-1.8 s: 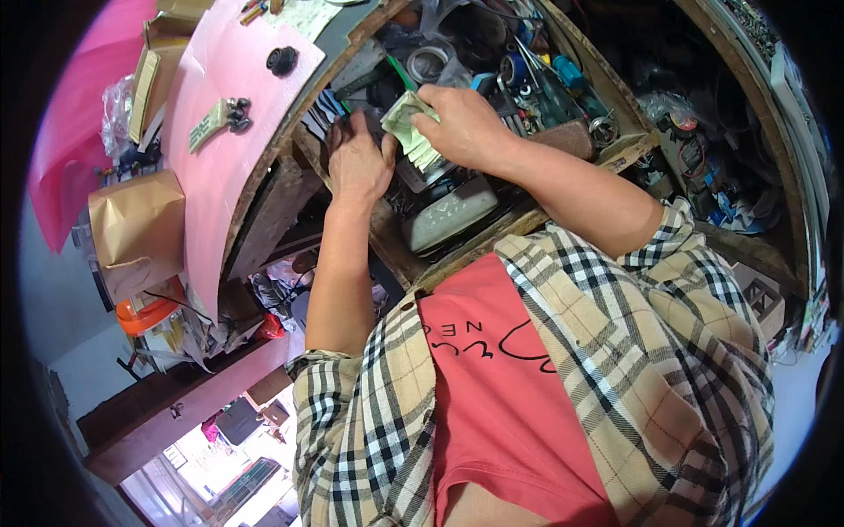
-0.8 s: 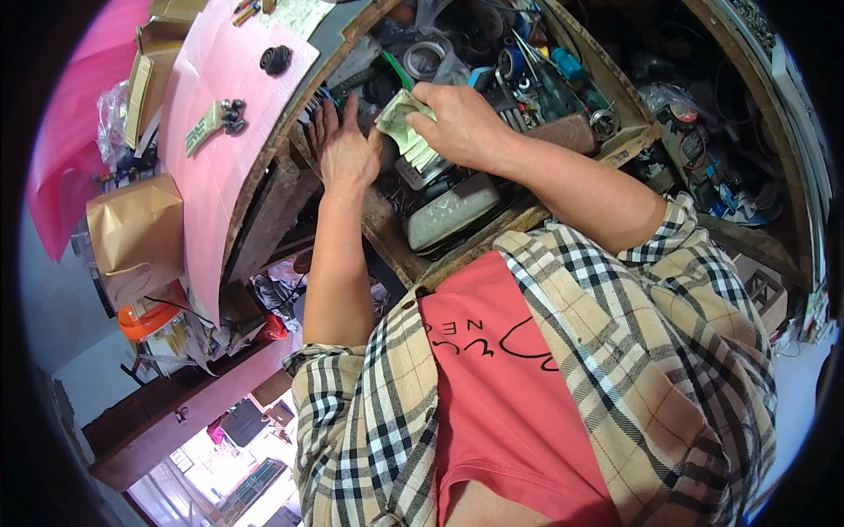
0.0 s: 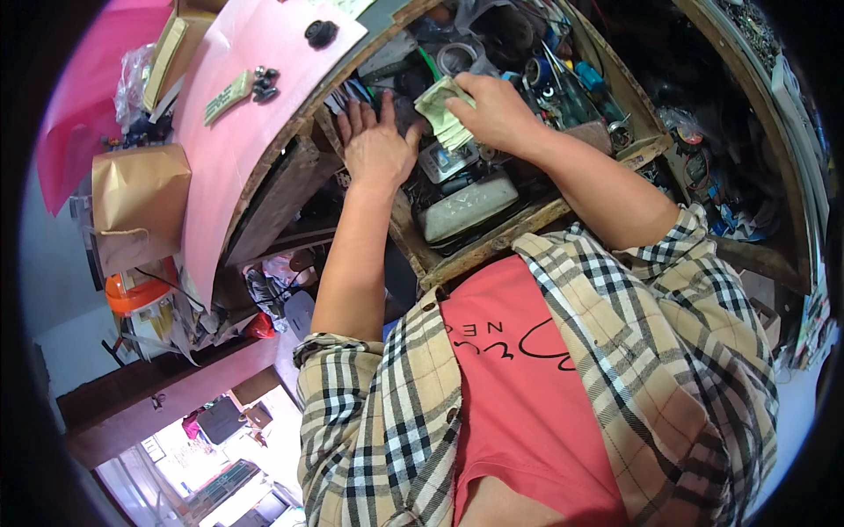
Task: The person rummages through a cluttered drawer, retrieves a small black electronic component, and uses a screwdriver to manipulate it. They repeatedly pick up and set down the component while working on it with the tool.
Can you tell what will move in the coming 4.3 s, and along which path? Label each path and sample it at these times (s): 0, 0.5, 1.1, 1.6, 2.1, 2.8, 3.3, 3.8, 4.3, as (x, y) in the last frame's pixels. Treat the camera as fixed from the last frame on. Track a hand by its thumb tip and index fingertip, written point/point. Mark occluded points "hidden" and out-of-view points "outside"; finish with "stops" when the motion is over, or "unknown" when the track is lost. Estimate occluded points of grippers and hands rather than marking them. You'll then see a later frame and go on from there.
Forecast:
stack of green banknotes: (443, 112) (465, 102) (412, 62) (421, 61) (427, 67) hidden hidden hidden hidden
left hand: (419, 122)/(383, 91) (433, 126)/(394, 108) (457, 122)/(418, 118) (465, 126)/(429, 116) (446, 133)/(413, 101) (451, 132)/(414, 81) (457, 144)/(425, 121) (459, 151)/(426, 111) (455, 152)/(427, 118)
right hand: (449, 101)/(459, 92) (469, 92)/(481, 90) (414, 60)/(421, 47) (416, 71)/(431, 52) (421, 80)/(439, 73) (407, 72)/(417, 58) (406, 68)/(421, 72) (406, 56)/(407, 48) (420, 86)/(429, 82)

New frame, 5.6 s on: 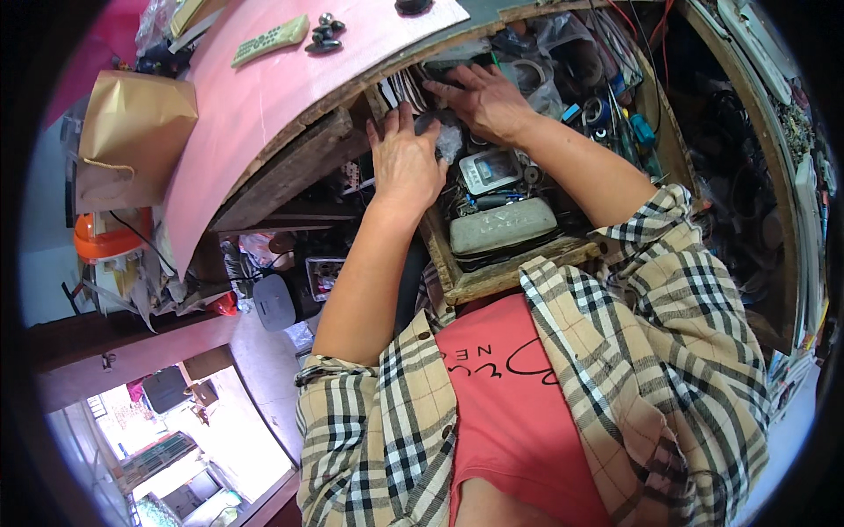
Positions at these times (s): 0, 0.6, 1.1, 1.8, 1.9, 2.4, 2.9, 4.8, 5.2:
left hand: (443, 160)/(434, 122) (432, 155)/(397, 92) (444, 150)/(402, 108) (450, 147)/(408, 113) (450, 146)/(408, 111) (452, 196)/(422, 149) (461, 214)/(439, 194) (433, 210)/(442, 187) (456, 207)/(450, 176)
right hand: (459, 106)/(430, 84) (448, 100)/(423, 81) (440, 102)/(417, 85) (454, 103)/(419, 86) (454, 101)/(420, 87) (448, 104)/(414, 94) (419, 136)/(410, 111) (517, 178)/(502, 171) (518, 179)/(497, 174)

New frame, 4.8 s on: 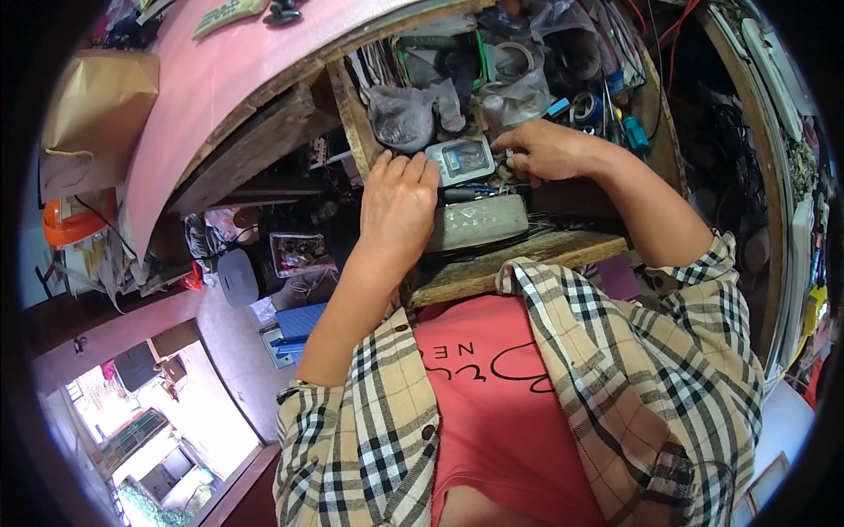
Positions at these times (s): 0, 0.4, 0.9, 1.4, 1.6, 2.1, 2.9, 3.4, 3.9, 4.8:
small metal tin with window lid: (460, 159) (460, 159) (468, 162) (460, 165) (459, 165) (470, 160) (453, 204) (406, 203) (408, 208) (397, 213)
black wristwatch: hidden hidden hidden hidden hidden hidden hidden hidden (451, 122) (498, 65)
left hand: (419, 190)/(431, 165) (442, 186)/(439, 153) (434, 176)/(434, 155) (428, 191)/(426, 162) (429, 192)/(425, 162) (448, 201)/(434, 154) (425, 243)/(413, 184) (393, 243)/(373, 186) (397, 244)/(377, 188) (396, 249)/(373, 196)
right hand: (511, 162)/(494, 152) (514, 163)/(489, 155) (537, 142)/(542, 150) (515, 164)/(507, 160) (511, 168)/(503, 162) (514, 166)/(507, 162) (500, 154)/(494, 147) (473, 136)/(459, 116) (467, 132)/(457, 115) (509, 73)/(497, 50)

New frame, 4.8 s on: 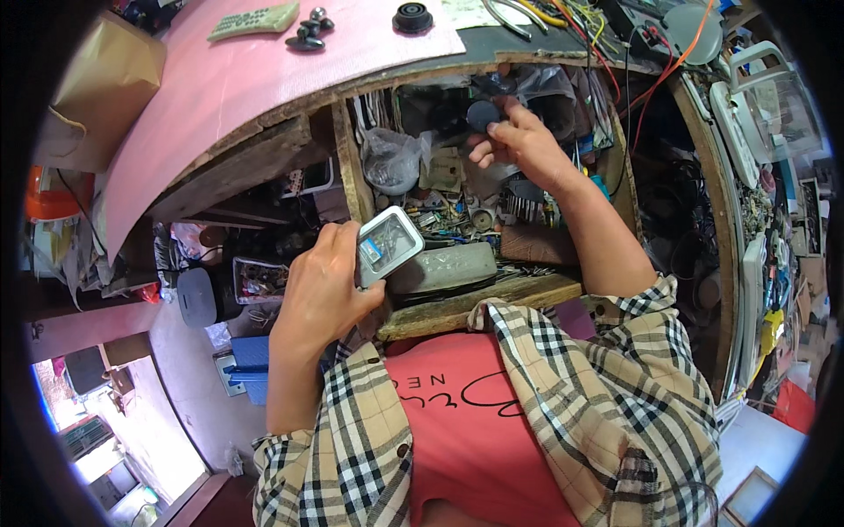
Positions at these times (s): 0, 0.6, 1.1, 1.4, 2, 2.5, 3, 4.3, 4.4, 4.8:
small metal tin with window lid: (388, 244) (389, 244) (442, 216) stops
black wristwatch: (483, 117) (520, 99) (528, 97) (520, 101) (500, 101) (455, 139) (422, 172) (424, 174) (424, 175) (417, 172)
left hand: (372, 282)/(356, 228) (373, 278)/(356, 226) (417, 245)/(410, 207) (416, 241)/(417, 204) (430, 212)/(419, 196) (433, 167)/(436, 158) (417, 191)/(419, 142) (427, 201)/(426, 142) (429, 199)/(425, 142) (426, 194)/(415, 142)
right hand: (492, 126)/(483, 102) (532, 93)/(521, 95) (534, 84)/(522, 90) (526, 96)/(514, 97) (514, 97)/(501, 91) (458, 154)/(445, 130) (441, 193)/(416, 160) (443, 206)/(408, 162) (443, 206)/(408, 164) (433, 194)/(410, 174)

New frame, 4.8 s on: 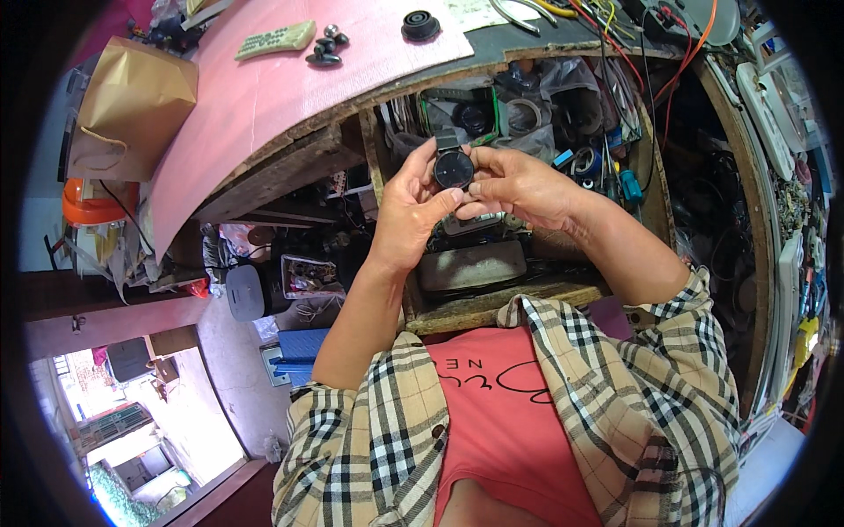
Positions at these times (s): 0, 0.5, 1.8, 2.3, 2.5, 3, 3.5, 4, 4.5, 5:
black wristwatch: (454, 170) (446, 199) (447, 160) (448, 165) (446, 165) (429, 181) (454, 194) (464, 181) (509, 112) (467, 97)
left hand: (462, 190)/(450, 141) (455, 199)/(462, 174) (458, 184)/(451, 148) (459, 188)/(451, 147) (455, 188)/(447, 150) (438, 198)/(443, 176) (469, 211)/(461, 186) (479, 201)/(465, 175) (457, 183)/(450, 157) (446, 186)/(439, 159)
right hand: (470, 190)/(448, 172) (484, 141)/(477, 153) (456, 192)/(436, 193) (458, 201)/(441, 201) (457, 208)/(442, 209) (470, 212)/(467, 218) (464, 198)/(450, 205) (464, 171)/(454, 180) (509, 115)/(512, 106) (466, 97)/(461, 79)

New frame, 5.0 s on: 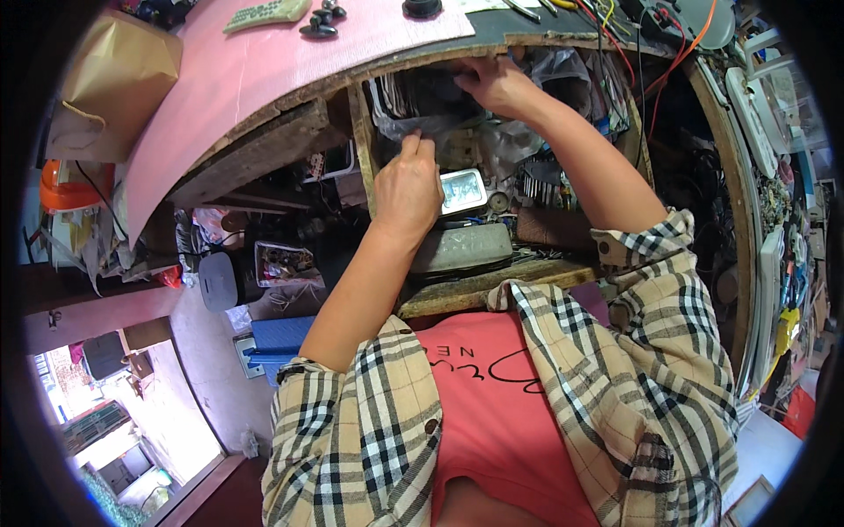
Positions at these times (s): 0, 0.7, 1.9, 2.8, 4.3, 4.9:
folded green banknote: (459, 148) (453, 148) (489, 153) (526, 119) (452, 164) (391, 173)
clear plastic bag with a round item: (411, 128) (425, 130) (425, 128) (425, 121) (405, 154) (405, 154)
left hand: (432, 169)/(427, 141) (433, 145)/(426, 135) (421, 130)/(419, 123) (415, 125)/(415, 112) (325, 134)/(334, 120) (331, 140)/(341, 126)
right hand: (457, 81)/(453, 63) (484, 158)/(471, 148) (508, 147)/(511, 157) (544, 116)/(543, 121) (462, 159)/(465, 153) (400, 157)/(391, 146)

